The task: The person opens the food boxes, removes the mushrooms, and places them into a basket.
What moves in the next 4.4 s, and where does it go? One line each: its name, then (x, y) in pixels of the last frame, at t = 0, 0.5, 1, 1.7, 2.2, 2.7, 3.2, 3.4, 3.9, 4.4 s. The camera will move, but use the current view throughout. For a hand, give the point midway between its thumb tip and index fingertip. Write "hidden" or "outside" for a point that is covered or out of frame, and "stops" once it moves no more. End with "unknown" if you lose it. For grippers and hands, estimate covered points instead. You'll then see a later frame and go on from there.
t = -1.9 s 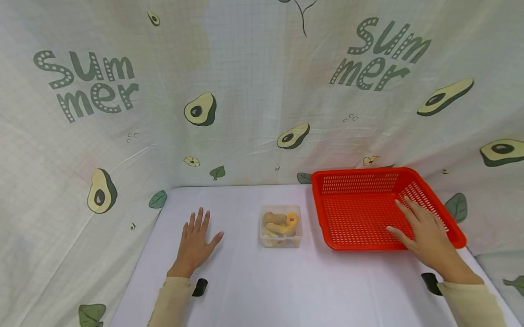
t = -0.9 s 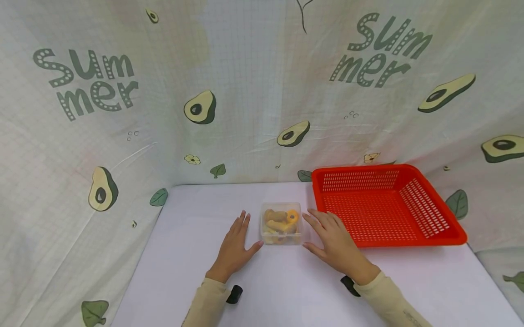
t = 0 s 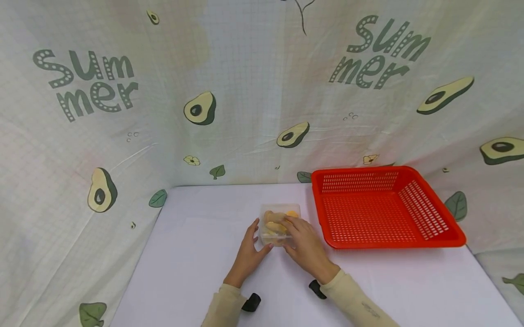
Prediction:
right hand: (283, 237) (280, 234) (280, 234) (281, 235) (282, 236) (279, 237) (282, 230) (282, 225) (290, 208) (293, 196)

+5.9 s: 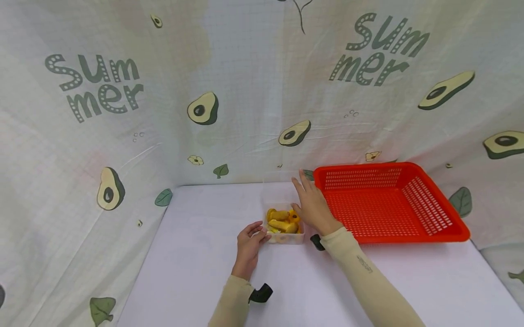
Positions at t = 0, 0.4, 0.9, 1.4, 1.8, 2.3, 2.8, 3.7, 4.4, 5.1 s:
large thick-stemmed yellow mushroom: (282, 225) (282, 225) (282, 226) (282, 222) (282, 218) (306, 211) (338, 199) hidden (347, 224) (347, 224)
right hand: (295, 193) (297, 200) (293, 227) (293, 234) (294, 232) (317, 228) (350, 218) (325, 224) (285, 227) (274, 227)

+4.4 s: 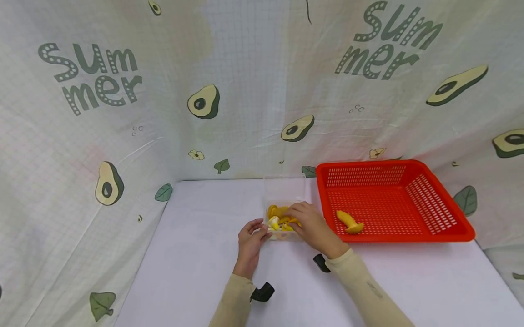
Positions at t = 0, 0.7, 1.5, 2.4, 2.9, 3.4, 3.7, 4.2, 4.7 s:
small yellow mushroom: (276, 223) (274, 223) (277, 223) (283, 220) (308, 218) (346, 209) (363, 210) (373, 229) (373, 229)
right hand: (287, 224) (275, 224) (276, 224) (282, 219) (309, 217) (352, 210) (369, 208) (372, 210) (316, 226)

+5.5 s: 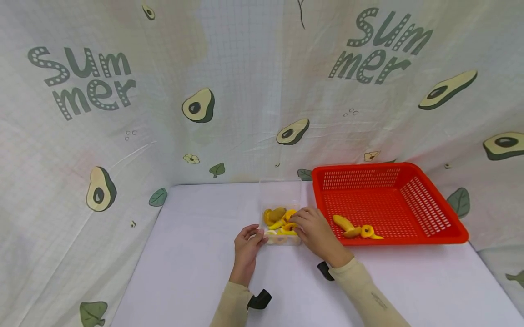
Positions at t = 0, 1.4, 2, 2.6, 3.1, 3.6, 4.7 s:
small yellow mushroom: (289, 228) (289, 228) (287, 228) (287, 225) (287, 222) (288, 219) (328, 210)
right hand: (293, 229) (288, 229) (289, 229) (291, 224) (292, 221) (293, 218) (338, 222)

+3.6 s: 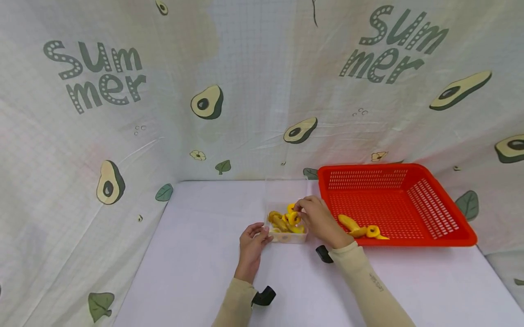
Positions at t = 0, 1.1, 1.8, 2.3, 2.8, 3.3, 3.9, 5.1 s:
small yellow mushroom: (294, 217) (334, 209) (341, 193) stops
right hand: (299, 217) (344, 222) (386, 214) (352, 224) (319, 229) (302, 225) (302, 219) (300, 225)

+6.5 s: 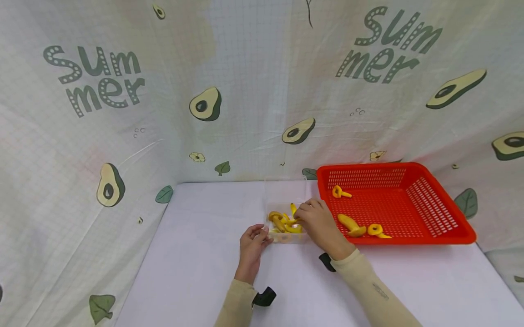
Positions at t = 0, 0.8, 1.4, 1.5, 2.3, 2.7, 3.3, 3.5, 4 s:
small yellow mushroom: (294, 212) (325, 212) (351, 211) (355, 211) (364, 209) (351, 202) stops
right hand: (298, 224) (333, 222) (361, 221) (364, 221) (374, 217) (372, 214) (357, 220) (345, 222) (320, 225)

